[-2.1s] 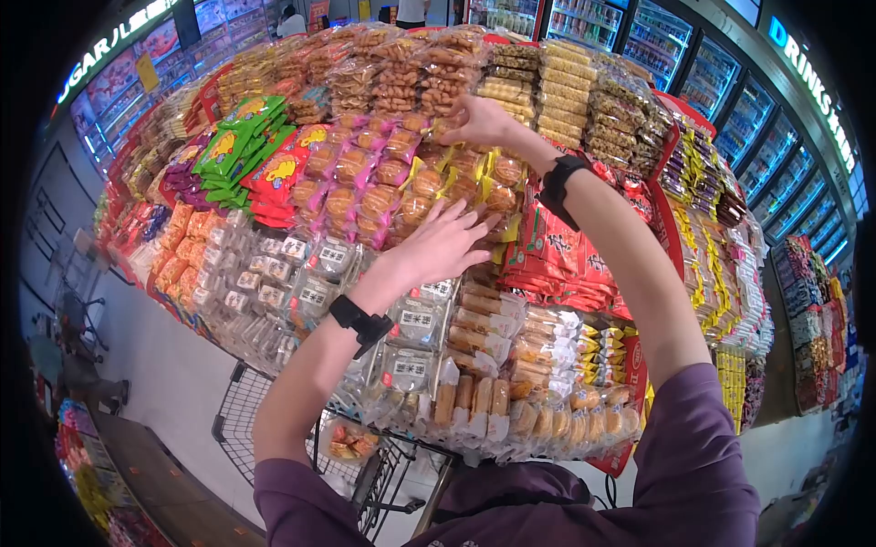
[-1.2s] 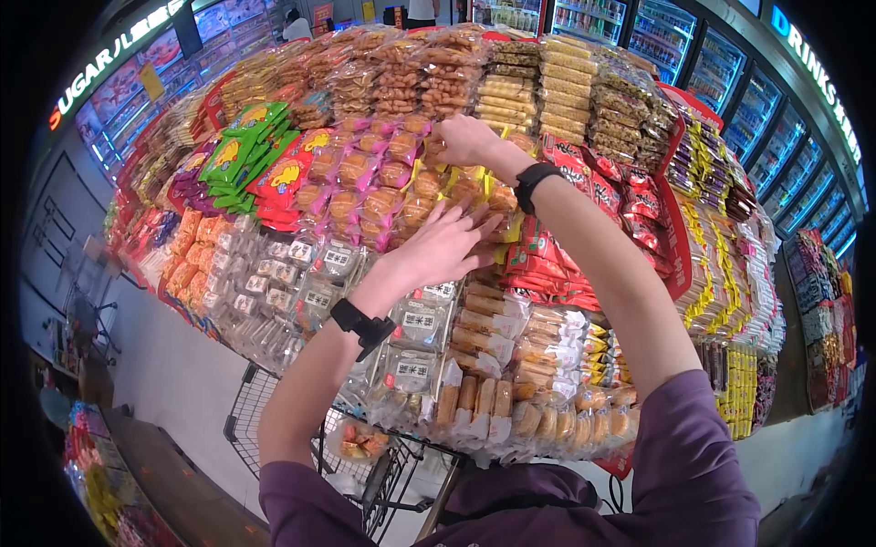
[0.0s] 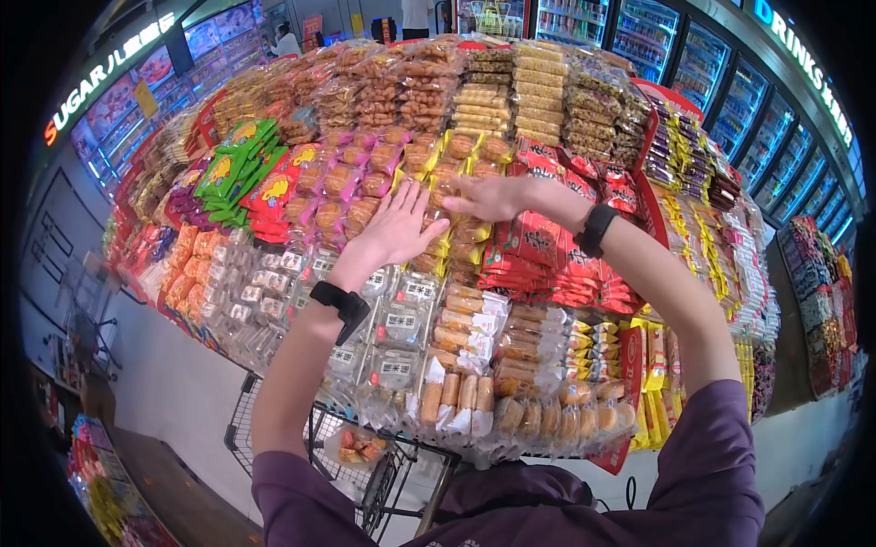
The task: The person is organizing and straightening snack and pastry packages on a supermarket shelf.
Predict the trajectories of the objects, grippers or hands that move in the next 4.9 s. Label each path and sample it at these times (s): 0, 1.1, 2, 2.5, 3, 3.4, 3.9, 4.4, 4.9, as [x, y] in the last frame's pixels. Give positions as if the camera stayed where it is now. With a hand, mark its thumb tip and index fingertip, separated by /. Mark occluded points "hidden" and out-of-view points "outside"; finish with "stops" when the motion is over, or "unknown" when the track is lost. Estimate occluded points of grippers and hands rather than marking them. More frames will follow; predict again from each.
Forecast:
black wire shopping cart: [326, 444] [326, 444] [317, 477] [313, 470] [284, 459] [261, 450] [255, 442] [262, 436] [263, 434]
right hand: [444, 203]/[452, 174] [508, 319]/[489, 286] [441, 486]/[431, 481] [414, 480]/[409, 472] [375, 475]/[371, 462] [324, 456]/[331, 454] [317, 442]/[319, 441] stops

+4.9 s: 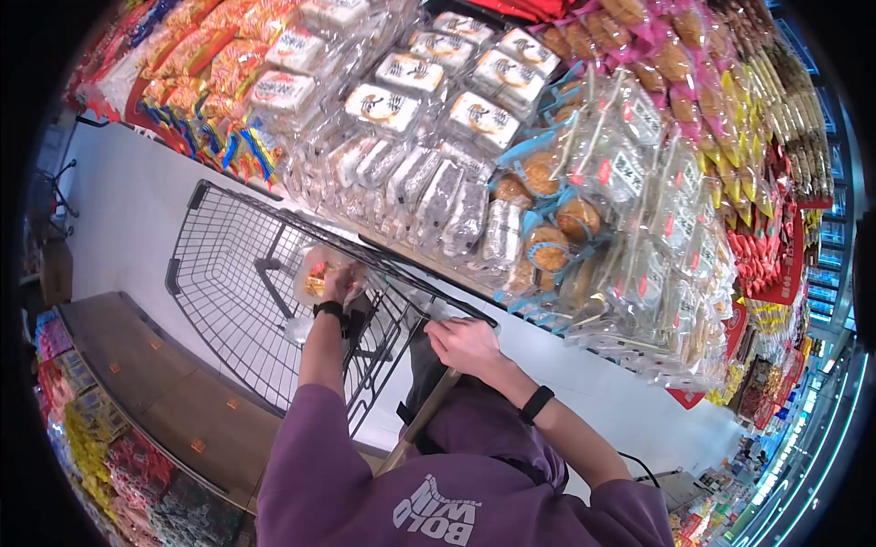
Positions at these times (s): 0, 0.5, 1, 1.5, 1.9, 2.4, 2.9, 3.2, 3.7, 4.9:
round golden cake in clear wrapper: [350, 280] [349, 321] [647, 418] [757, 372] [762, 388] [748, 409] [741, 404] [719, 417] [716, 432] [725, 350]
left hand: [350, 264]/[356, 265] [348, 324]/[351, 318] [643, 436]/[653, 400] [753, 399]/[768, 355] [751, 411]/[779, 379] [732, 416]/[769, 402] [744, 420]/[752, 388] [713, 431]/[728, 406] [694, 434]/[716, 413] [719, 395]/[728, 360]
right hand: [435, 336]/[440, 333] [440, 343]/[441, 336] [683, 403]/[676, 381] [764, 387]/[770, 356] [751, 407]/[776, 378] [743, 422]/[771, 405] [739, 423]/[755, 388] [709, 434]/[725, 408] [704, 435]/[719, 422] [717, 334]/[713, 323]

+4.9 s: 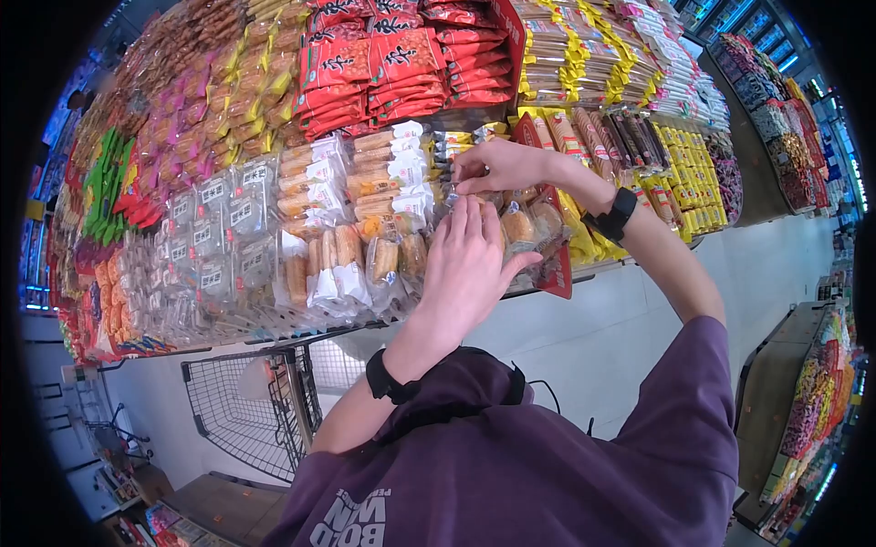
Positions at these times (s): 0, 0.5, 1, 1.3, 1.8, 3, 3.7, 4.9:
round golden cake in clear wrapper: [468, 200] [475, 201] [464, 206] [439, 215] hidden hidden hidden hidden
white cake packet with red logo: hidden hidden hidden hidden hidden hidden [245, 372] [181, 331]
black wire shopping cart: [257, 408] [257, 408] [257, 408] [257, 408] [257, 408] [230, 397] [211, 400] [132, 435]
left hand: [532, 255]/[485, 204] [531, 254]/[486, 205] [534, 259]/[483, 205] [484, 360]/[476, 333] [266, 401]/[264, 396] [283, 362]/[279, 366] [250, 367]/[249, 371] [163, 333]/[166, 306]
right hand: [461, 192]/[459, 185] [475, 188]/[461, 184] [474, 186]/[463, 179] [489, 218]/[469, 195] [310, 405]/[299, 407] [268, 398]/[269, 396] [265, 400]/[269, 396] [215, 352]/[210, 337]

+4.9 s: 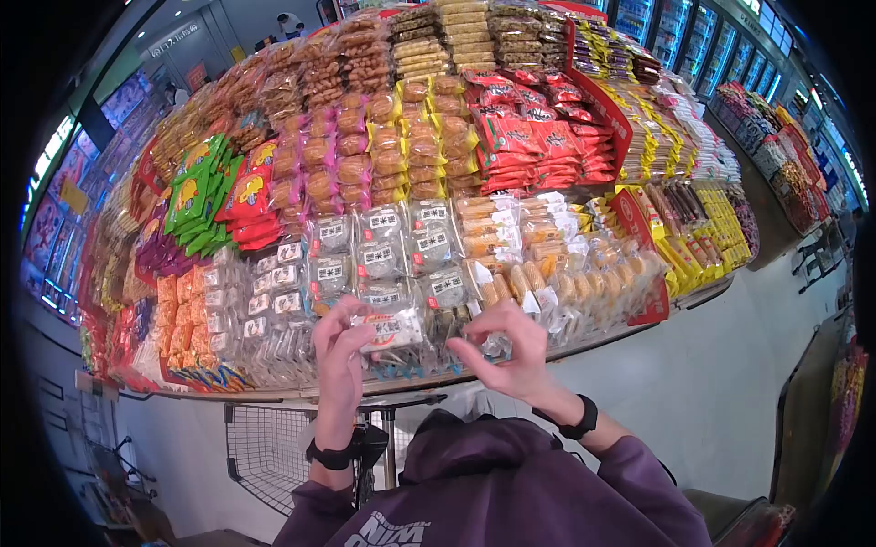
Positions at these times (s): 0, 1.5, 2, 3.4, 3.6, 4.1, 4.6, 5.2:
white cake packet with red logo: [390, 330] [442, 266] [440, 274] [449, 275] [454, 285] [429, 272] [435, 281] [366, 333]
left hand: [365, 328]/[365, 304] [439, 274]/[425, 250] [437, 275]/[424, 255] [460, 289]/[433, 254] [469, 303]/[439, 260] [446, 288]/[414, 271] [436, 304]/[407, 274] [373, 345]/[356, 323]
right hand: [449, 348]/[463, 325] [452, 300]/[473, 252] [460, 297]/[464, 251] [460, 315]/[468, 257] [460, 316]/[468, 266] [452, 315]/[459, 271] [454, 303]/[445, 268] [384, 350]/[365, 321]

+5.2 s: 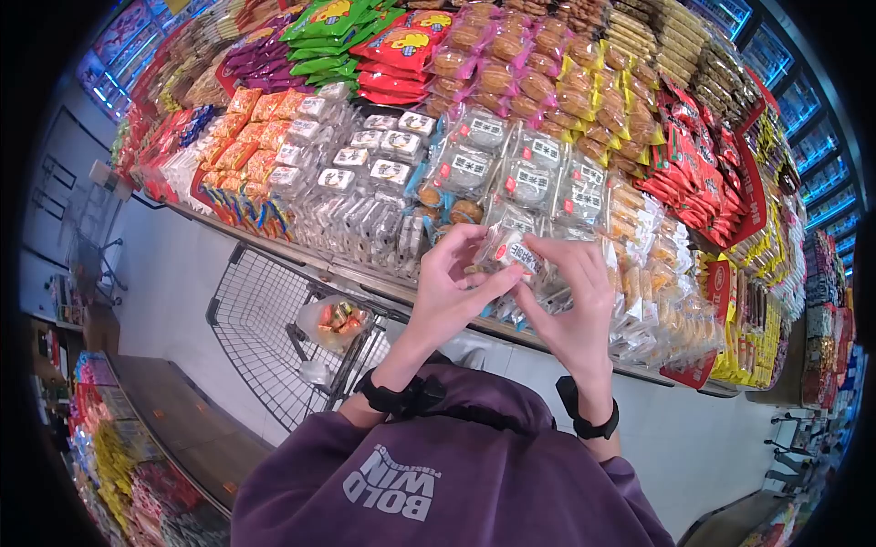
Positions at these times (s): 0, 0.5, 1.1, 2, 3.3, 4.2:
white cake packet with red logo: [513, 254] [394, 201] [387, 197] [422, 298] [332, 78] [333, 84]
black wire shopping cart: [294, 335] [294, 335] [294, 335] [294, 335] [259, 310] [201, 271]
left hand: [514, 270]/[497, 236] [338, 221]/[331, 203] [356, 201]/[351, 176] [428, 300]/[418, 290] [359, 348]/[341, 338] [259, 173]/[259, 150]
right hand: [522, 282]/[530, 243] [386, 212]/[385, 186] [379, 203]/[378, 188] [425, 315]/[426, 282] [311, 87]/[312, 65] [308, 90]/[313, 83]

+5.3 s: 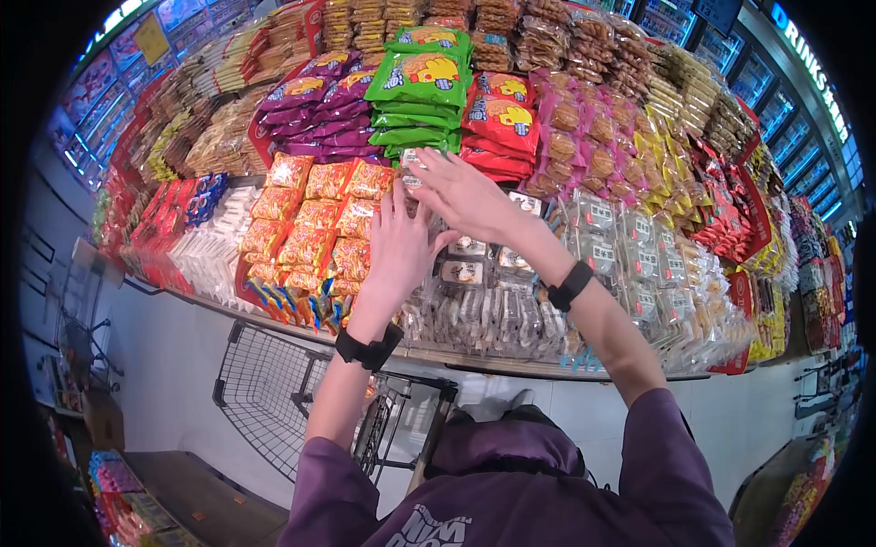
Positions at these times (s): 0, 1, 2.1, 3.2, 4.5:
black wire shopping cart: [301, 403] [322, 401] [347, 436] [365, 453] [365, 453]
left hand: [447, 236]/[420, 189] [442, 445]/[425, 435] [443, 446]/[431, 437] [517, 364]/[524, 335] [491, 246]/[486, 218]
right hand: [420, 197]/[414, 165] [425, 430]/[429, 424] [524, 243]/[519, 221] [531, 295]/[524, 273] [501, 271]/[503, 247]

